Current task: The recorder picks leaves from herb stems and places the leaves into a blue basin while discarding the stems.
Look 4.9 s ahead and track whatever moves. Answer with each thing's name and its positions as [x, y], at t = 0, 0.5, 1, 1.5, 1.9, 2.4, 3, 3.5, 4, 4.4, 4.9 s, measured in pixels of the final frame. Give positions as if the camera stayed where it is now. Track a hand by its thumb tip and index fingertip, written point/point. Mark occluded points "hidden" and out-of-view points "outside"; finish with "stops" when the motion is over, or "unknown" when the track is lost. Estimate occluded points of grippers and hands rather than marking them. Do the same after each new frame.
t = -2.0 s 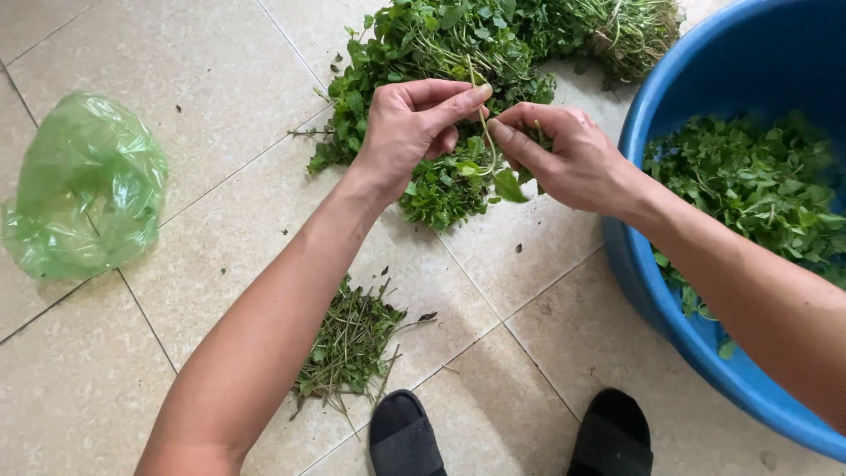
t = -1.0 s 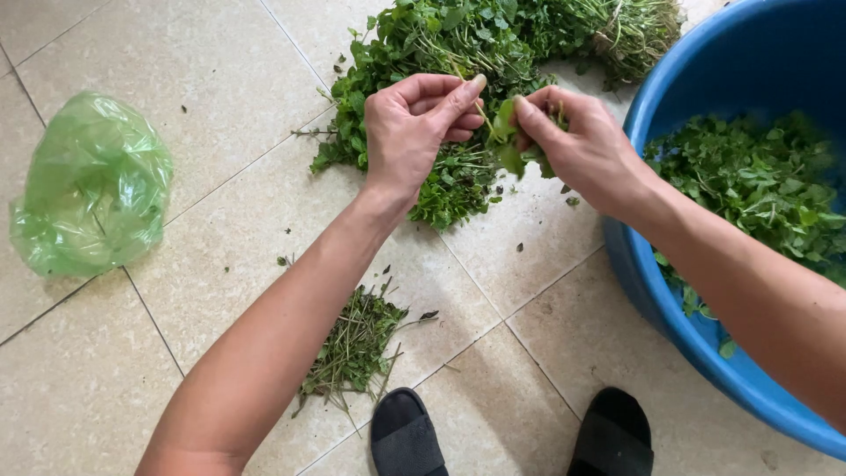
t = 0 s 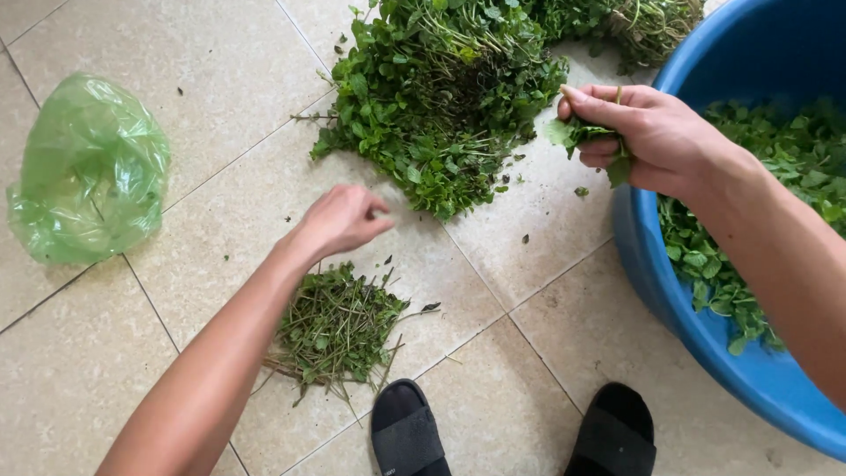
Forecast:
long leafy herb sprig: hidden hidden [421, 101] [458, 129] [482, 128] [491, 131] [496, 177] [475, 136] [492, 120] [462, 115] [475, 102]
handful of picked herb leaves: [591, 139] [602, 145] [563, 144] [513, 143] [535, 135] [536, 126] [543, 131] [528, 162] [539, 146] hidden hidden
left hand: [387, 221]/[383, 220] [472, 119]/[473, 119] [403, 2]/[402, 7] [439, 46]/[443, 49] [476, 103]/[483, 101] [480, 109]/[483, 93] [499, 151]/[502, 139] [479, 127]/[469, 129] [496, 112]/[490, 111] [453, 84]/[449, 80] [466, 76]/[463, 75]
right hand: [570, 97]/[564, 119] [573, 98]/[575, 124] [528, 117]/[506, 127] [466, 147]/[466, 130] [492, 124]/[486, 129] [519, 105]/[512, 111] [506, 121]/[517, 120] [490, 150]/[487, 144] [508, 132]/[505, 138] [770, 130]/[798, 88] [535, 160]/[528, 143]

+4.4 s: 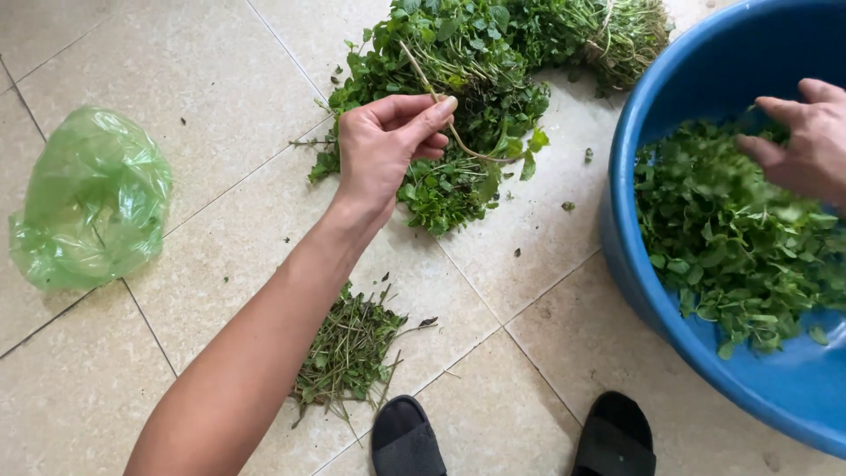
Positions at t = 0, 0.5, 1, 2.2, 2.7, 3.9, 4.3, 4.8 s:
long leafy herb sprig: [456, 134] [468, 121] [466, 114] hidden hidden hidden hidden hidden
handful of picked herb leaves: hidden hidden hidden [564, 166] [543, 142] [555, 153] [566, 157] [572, 165]
left hand: [446, 105]/[443, 102] [458, 98]/[455, 98] [458, 101]/[454, 98] [389, 152]/[399, 154] [452, 123]/[452, 122] [384, 247]/[386, 245] [404, 201]/[404, 207] [432, 154]/[441, 151]
right hand: [744, 142]/[766, 104] [526, 174]/[518, 158] [528, 129]/[512, 110] [542, 138]/[531, 164] [504, 136]/[488, 130] [545, 116]/[535, 134] [541, 127]/[532, 141] [541, 133]/[534, 153]

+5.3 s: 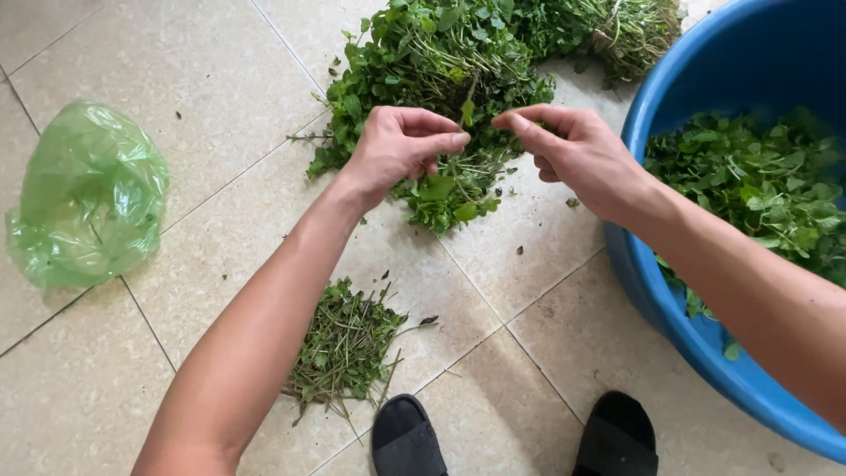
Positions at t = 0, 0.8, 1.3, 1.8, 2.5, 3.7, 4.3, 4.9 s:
thin herb sprig: [456, 148] [456, 154] [452, 127] [448, 117] hidden hidden hidden hidden
short herb sprig: hidden hidden hidden hidden hidden [452, 119] [477, 120] hidden
handful of picked herb leaves: [546, 132] [525, 178] [538, 146] [521, 153] [563, 153] [552, 161] [525, 142] [554, 163]
left hand: [460, 141]/[458, 134] [456, 129]/[452, 126] [437, 110]/[433, 112] [453, 118]/[449, 118] [315, 319]/[306, 306] [447, 102]/[445, 108] [475, 126]/[480, 124] [327, 318]/[317, 300]
right hand: [517, 122]/[494, 126] [489, 183]/[482, 176] [512, 140]/[508, 154] [481, 147]/[477, 138] [553, 111]/[546, 132] [516, 126]/[496, 137] [490, 134]/[482, 151] [541, 122]/[530, 141]

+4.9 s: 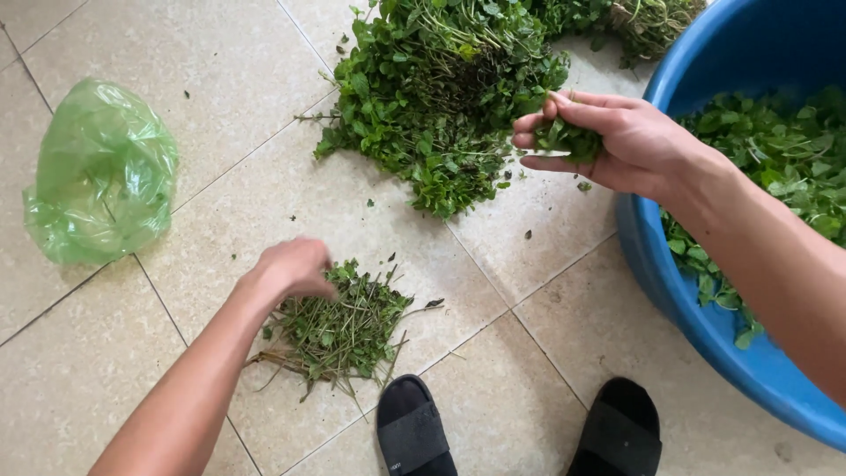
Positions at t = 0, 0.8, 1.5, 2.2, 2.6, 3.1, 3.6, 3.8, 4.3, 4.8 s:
green-stemmed herb sprig: hidden [470, 120] [497, 117] [487, 114] [500, 107] [484, 93] hidden hidden hidden hidden
handful of picked herb leaves: [568, 138] [588, 136] [545, 115] [575, 90] [547, 128] [544, 127] [580, 132] [581, 139] [602, 144] [585, 122]
left hand: [333, 294]/[324, 277] [464, 105]/[469, 98] [492, 82]/[493, 76] [478, 79]/[469, 78] [495, 85]/[489, 81] [462, 61]/[458, 61] [320, 310]/[317, 289] [404, 231]/[403, 225] [444, 155]/[449, 158] [481, 111]/[475, 100]
right hand: [557, 93]/[544, 113] [559, 87]/[557, 117] [504, 109]/[504, 90] [537, 83]/[516, 69] [505, 108]/[508, 124] [509, 117]/[504, 128] [574, 83]/[567, 104] [564, 91]/[555, 110] [570, 101]/[562, 122] [546, 89]/[528, 98]

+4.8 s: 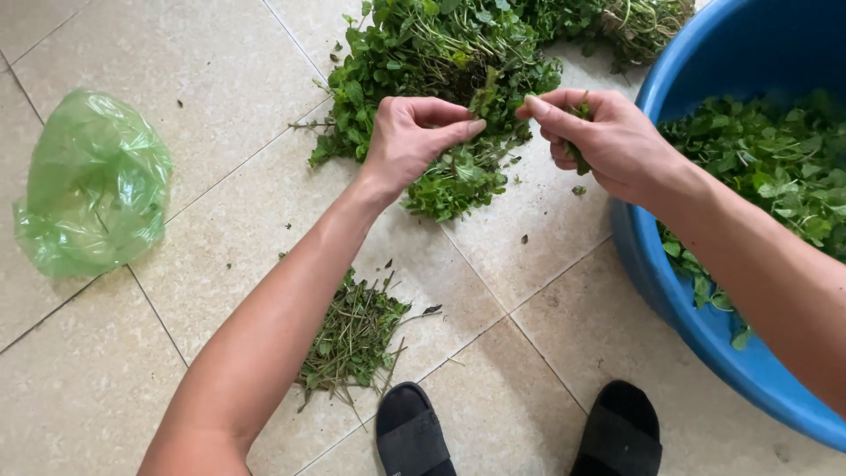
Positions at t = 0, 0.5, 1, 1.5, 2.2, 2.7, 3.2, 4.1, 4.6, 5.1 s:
brown-stemmed herb sprig: [477, 127] [504, 143] [505, 150] [504, 152] [502, 150] [494, 139] [473, 135] [464, 120] [449, 112] [446, 105]
handful of picked herb leaves: [576, 138] [578, 121] [557, 136] [581, 113] [562, 148] [548, 149] [572, 137] [566, 131] [538, 160] [558, 129]
left hand: [474, 128]/[468, 117] [505, 138]/[497, 130] [503, 143]/[501, 142] [496, 139]/[496, 135] [489, 135]/[485, 133] [486, 123]/[488, 136] [479, 123]/[473, 116] [458, 104]/[453, 103] [430, 89]/[430, 93] [432, 90]/[427, 90]
right hand: [537, 107]/[520, 115] [535, 105]/[539, 87] [515, 134]/[511, 106] [548, 92]/[544, 93] [544, 117]/[515, 125] [508, 150]/[501, 141] [528, 126]/[508, 125] [549, 90]/[534, 108] [501, 154]/[489, 143] [530, 107]/[537, 125]

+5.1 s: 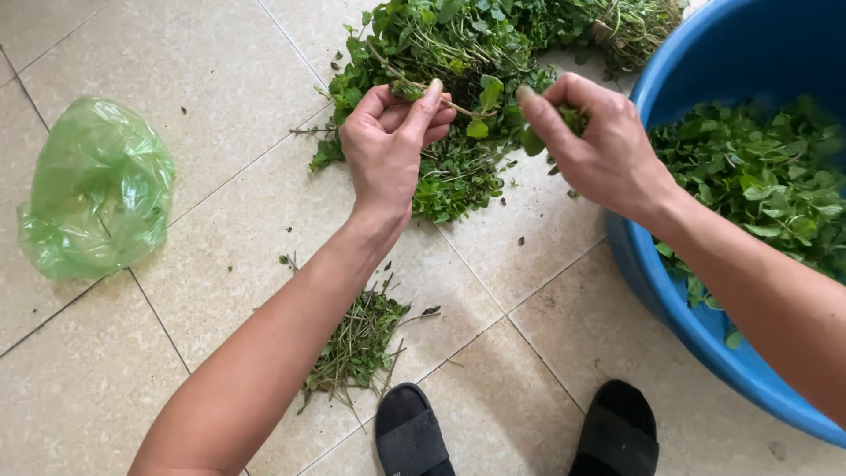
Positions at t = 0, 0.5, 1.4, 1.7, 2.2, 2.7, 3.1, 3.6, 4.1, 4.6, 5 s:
brown-stemmed herb sprig: [447, 103] [423, 135] hidden hidden hidden hidden hidden hidden hidden hidden hidden
slender herb sprig: hidden hidden hidden [405, 100] [462, 108] [466, 106] [478, 131] [475, 137] [484, 147] hidden hidden
handful of picked herb leaves: [558, 127] [537, 135] [583, 149] [577, 153] [523, 158] [531, 158] [533, 151] [536, 155] [533, 162] hidden hidden
left hand: [433, 89]/[428, 89] [448, 143]/[444, 146] [403, 138]/[406, 154] [388, 57]/[385, 61] [436, 78]/[441, 78] [441, 82]/[444, 83] [471, 120]/[472, 134] [471, 121]/[468, 131] [476, 129]/[476, 144] [352, 309]/[343, 307] [446, 171]/[452, 168]
right hand: [530, 106]/[537, 124] [512, 114]/[512, 134] [553, 103]/[563, 136] [540, 125]/[527, 142] [485, 133]/[466, 143] [499, 133]/[488, 148] [487, 130]/[483, 148] [498, 137]/[494, 148] [491, 148]/[497, 165] [721, 189]/[734, 151] [511, 218]/[524, 211]

